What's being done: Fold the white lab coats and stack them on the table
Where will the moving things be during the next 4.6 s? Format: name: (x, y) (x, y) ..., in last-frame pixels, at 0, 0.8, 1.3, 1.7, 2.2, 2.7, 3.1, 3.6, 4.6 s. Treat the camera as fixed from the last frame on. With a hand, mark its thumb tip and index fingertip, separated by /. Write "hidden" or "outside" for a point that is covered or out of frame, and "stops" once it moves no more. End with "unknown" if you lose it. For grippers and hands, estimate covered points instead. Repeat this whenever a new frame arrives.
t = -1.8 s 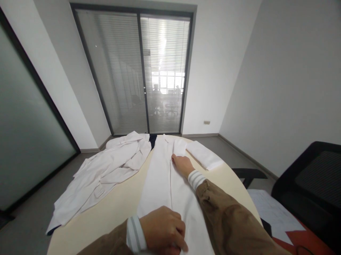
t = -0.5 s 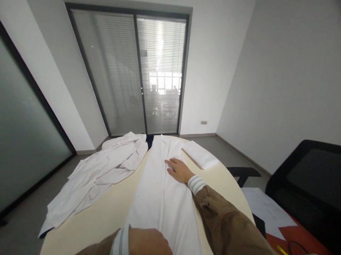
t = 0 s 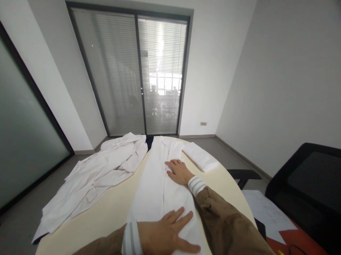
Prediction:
white lab coat: (164, 190) (164, 180) (163, 177) (163, 175) (163, 174) (163, 173) (163, 175) (164, 185) (165, 194)
left hand: outside/(200, 250) (181, 218)/(183, 188) (180, 216)/(182, 187) (181, 214)/(181, 185) (177, 205)/(177, 182) (177, 206)/(176, 182) (177, 206)/(176, 182) (181, 194)/(174, 175) (173, 196)/(177, 181)
right hand: (168, 172)/(166, 163) (182, 146)/(181, 143) (181, 140)/(180, 141) (177, 145)/(175, 142) (179, 142)/(178, 143) (174, 146)/(174, 141) (167, 152)/(170, 146) (168, 165)/(166, 159) (175, 175)/(172, 167)

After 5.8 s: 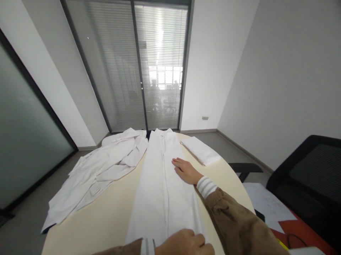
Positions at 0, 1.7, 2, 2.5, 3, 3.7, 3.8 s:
right hand: (176, 168)/(171, 162) (169, 190)/(163, 186) (165, 189)/(159, 173) (173, 177)/(167, 172) (179, 162)/(180, 155) (179, 151)/(179, 146) (178, 148)/(178, 144)

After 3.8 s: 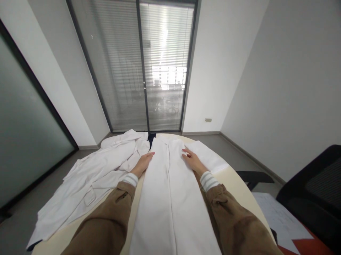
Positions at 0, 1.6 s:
white lab coat: (170, 193) (173, 246)
left hand: (154, 155)/(155, 154) (128, 235)/(140, 211)
right hand: (183, 155)/(182, 150) outside/(192, 226)

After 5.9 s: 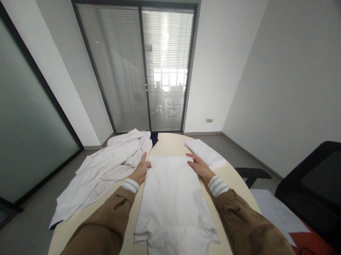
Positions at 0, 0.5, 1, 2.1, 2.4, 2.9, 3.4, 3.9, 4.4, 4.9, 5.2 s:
white lab coat: (173, 203) (173, 203) (174, 203) (173, 203) (175, 197) (173, 195) (174, 189) (173, 183) (172, 175) stops
left hand: (152, 166)/(151, 154) (153, 168)/(154, 160) (153, 165)/(151, 158) (153, 167)/(153, 156) (157, 166)/(154, 153) (160, 175)/(162, 168) (166, 193)/(170, 177) (169, 207)/(172, 180) (155, 192)/(164, 179) (151, 185)/(159, 180) (150, 182)/(159, 178)
right hand: (187, 161)/(186, 154) (188, 171)/(185, 164) (187, 170)/(184, 161) (188, 167)/(185, 158) (187, 164)/(187, 152) (190, 164)/(187, 159) (190, 166)/(187, 163) (188, 168)/(186, 164) (188, 169)/(186, 168) (193, 180)/(192, 179) (199, 190)/(188, 183)

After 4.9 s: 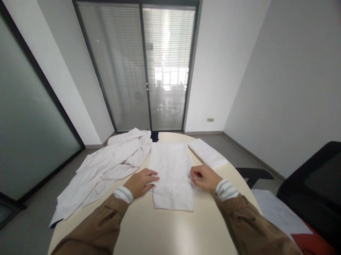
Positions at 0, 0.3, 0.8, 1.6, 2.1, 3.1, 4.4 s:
white lab coat: (172, 174) (172, 174) (171, 173) (171, 172) (170, 170) (171, 170) (170, 167)
left hand: (150, 184)/(159, 180) (150, 182)/(159, 178) (151, 178)/(158, 178) (159, 179)/(160, 177) (156, 172)/(157, 169) (156, 174)/(156, 169) (160, 177)/(160, 170)
right hand: (193, 180)/(193, 179) (199, 190)/(189, 183) (199, 185)/(193, 185) (190, 186)/(189, 184) (189, 187)/(187, 175) (192, 179)/(184, 176) (188, 175)/(193, 154)

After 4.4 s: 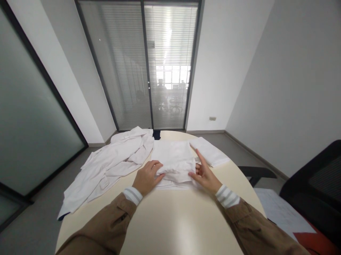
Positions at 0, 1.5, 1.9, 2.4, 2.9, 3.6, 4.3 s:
white lab coat: (173, 164) (172, 164) (172, 168) (172, 169) (174, 172) (174, 165) (174, 165)
left hand: (163, 174)/(162, 167) (167, 185)/(166, 187) (170, 193)/(169, 193) (171, 193)/(170, 193) (164, 193)/(175, 181) (171, 189)/(173, 186) (171, 185)/(175, 182)
right hand: (190, 172)/(195, 152) (189, 187)/(185, 183) (186, 186)/(187, 190) (187, 202)/(178, 173) (185, 192)/(181, 180) (184, 189)/(180, 179) (178, 190)/(176, 179)

